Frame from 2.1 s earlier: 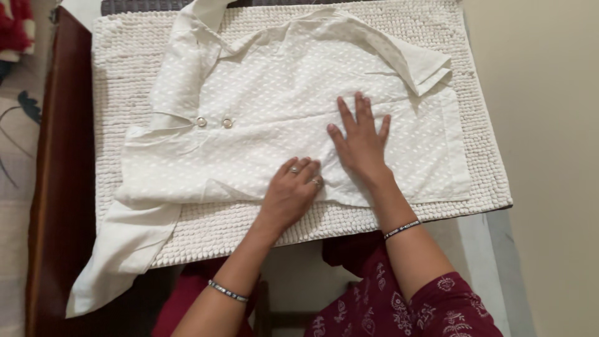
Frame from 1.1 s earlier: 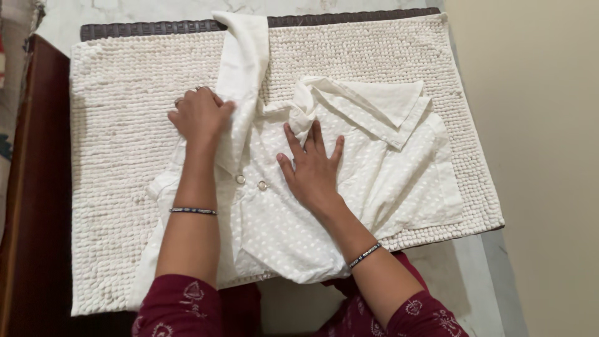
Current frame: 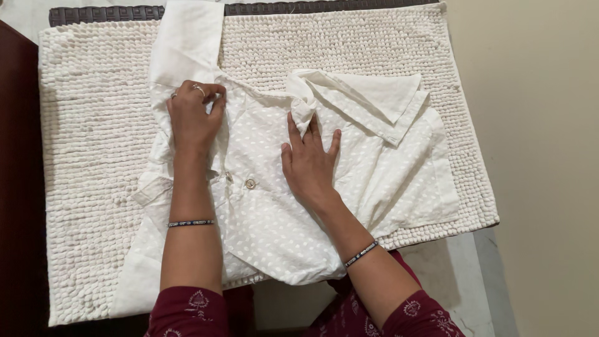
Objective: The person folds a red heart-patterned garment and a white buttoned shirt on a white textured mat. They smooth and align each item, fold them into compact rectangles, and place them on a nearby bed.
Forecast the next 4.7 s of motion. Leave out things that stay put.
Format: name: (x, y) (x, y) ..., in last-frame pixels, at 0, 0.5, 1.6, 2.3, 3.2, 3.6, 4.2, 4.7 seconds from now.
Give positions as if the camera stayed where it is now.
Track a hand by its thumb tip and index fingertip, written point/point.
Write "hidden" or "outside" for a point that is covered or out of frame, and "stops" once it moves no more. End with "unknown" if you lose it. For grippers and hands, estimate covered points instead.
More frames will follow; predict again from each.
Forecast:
white buttoned shirt: (281, 178) (281, 174) (290, 172) (285, 174) (259, 155) (250, 167) (252, 170) (245, 187)
left hand: (223, 100)/(222, 91) (204, 87)/(206, 86) (454, 230)/(461, 177) (172, 138)/(114, 135) (160, 201)/(128, 167) (111, 276)/(87, 273) (46, 301)/(30, 304) (227, 267)/(208, 228)
right hand: (284, 146)/(291, 112) (285, 146)/(291, 113) (280, 155)/(283, 117) (323, 138)/(340, 109) (308, 167)/(314, 127) (397, 169)/(440, 143) (436, 177)/(456, 174) (296, 228)/(306, 190)

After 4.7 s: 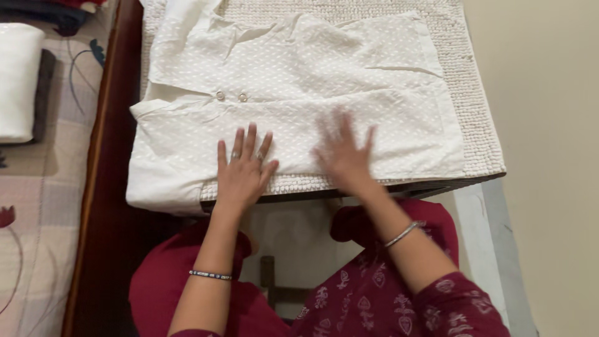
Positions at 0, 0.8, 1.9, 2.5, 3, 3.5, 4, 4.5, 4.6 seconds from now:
white buttoned shirt: (292, 98) (296, 99) (286, 106) (288, 113) (287, 109) (290, 107) (294, 47) outside (310, 26)
left hand: (272, 156)/(262, 127) (149, 157)/(143, 158) (251, 27)/(251, 27) (254, 26)/(251, 28) (179, 9)/(153, 4) (189, 43)/(154, 42) outside outside (185, 77)/(188, 63)
right hand: (327, 144)/(337, 115) (436, 121)/(447, 118) (393, 44)/(393, 29) (392, 32)/(399, 27) (377, 31)/(374, 6) (346, 50)/(353, 32) outside outside (427, 69)/(413, 60)

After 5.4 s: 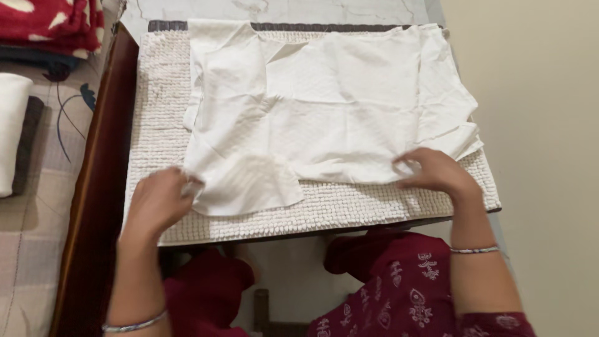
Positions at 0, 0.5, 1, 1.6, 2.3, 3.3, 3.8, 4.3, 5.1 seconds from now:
white buttoned shirt: (323, 105) (330, 113) (324, 114) (329, 114) (317, 127) (314, 129) (312, 128) (310, 127) (312, 118)
left hand: (193, 193)/(202, 188) (284, 231)/(277, 215) (208, 196)/(195, 214) (218, 203)/(208, 196) (164, 210)/(150, 212) (222, 19)/(212, 31) unknown
right hand: (402, 178)/(398, 155) (296, 183)/(292, 164) (245, 218)/(243, 179) (248, 203)/(247, 201) (414, 140)/(440, 123) (425, 71)/(441, 66) unknown

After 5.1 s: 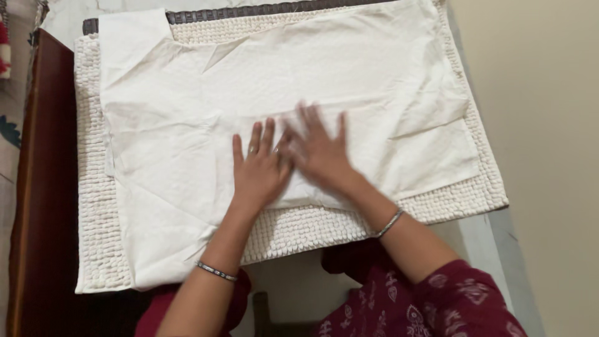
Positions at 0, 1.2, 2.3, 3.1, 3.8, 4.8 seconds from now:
white buttoned shirt: (276, 117) (283, 130) (271, 137) (280, 148) (277, 179) (284, 166)
left hand: (286, 151)/(277, 123) (344, 200)/(344, 170) (171, 248)/(128, 239) (115, 312)/(130, 282) (95, 330)/(89, 300) outside
right hand: (300, 137)/(301, 106) (402, 138)/(436, 111) (296, 222)/(295, 178) (307, 208)/(303, 195) (412, 236)/(402, 173) (453, 174)/(460, 159)

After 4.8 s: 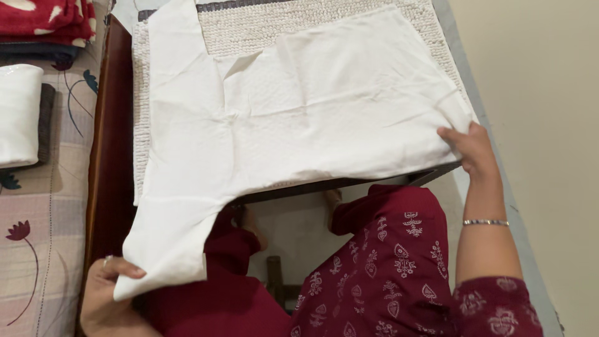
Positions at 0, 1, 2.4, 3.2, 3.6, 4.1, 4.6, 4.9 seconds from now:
white buttoned shirt: (295, 112) (300, 112) (288, 117) (285, 115) (277, 114) (280, 116) (289, 115) (284, 114)
left hand: (132, 283)/(133, 273) (158, 116)/(147, 105) (168, 157)/(174, 161) (168, 183)/(158, 184) (166, 188)/(163, 184) (195, 168)/(177, 141) (236, 153)/(219, 131) (202, 158)/(180, 139)
right hand: (440, 130)/(448, 121) (431, 92)/(453, 84) (335, 108)/(356, 84) (230, 131)/(229, 119) (290, 131)/(287, 118) (292, 127)/(299, 109) (274, 150)/(281, 121) (306, 134)/(319, 103)

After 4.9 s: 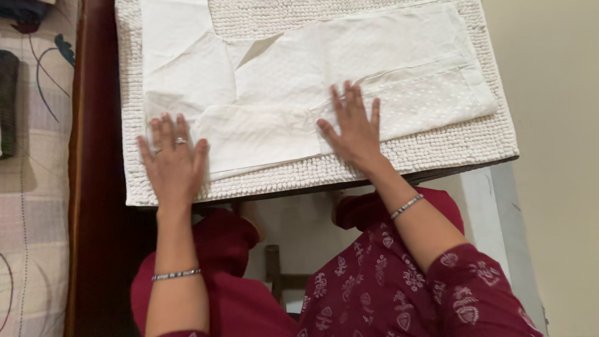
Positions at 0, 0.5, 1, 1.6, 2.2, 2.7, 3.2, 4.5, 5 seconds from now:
white buttoned shirt: (299, 94) (301, 99) (300, 115) (297, 117) (302, 109) (313, 109) (305, 101) (306, 107) (298, 115)
left hand: (202, 137)/(176, 113) (169, 153)/(142, 172) (158, 172)/(136, 174) (230, 135)/(205, 109) outside outside (226, 94)/(212, 46) (214, 98)/(212, 86) (206, 91)/(207, 81)
right hand: (323, 119)/(340, 83) (426, 125)/(473, 112) (421, 152)/(443, 114) (332, 114)/(346, 81) (266, 73)/(272, 39) (265, 73)/(271, 38) (256, 79)/(259, 57) (270, 75)/(269, 54) (388, 49)/(375, 16)

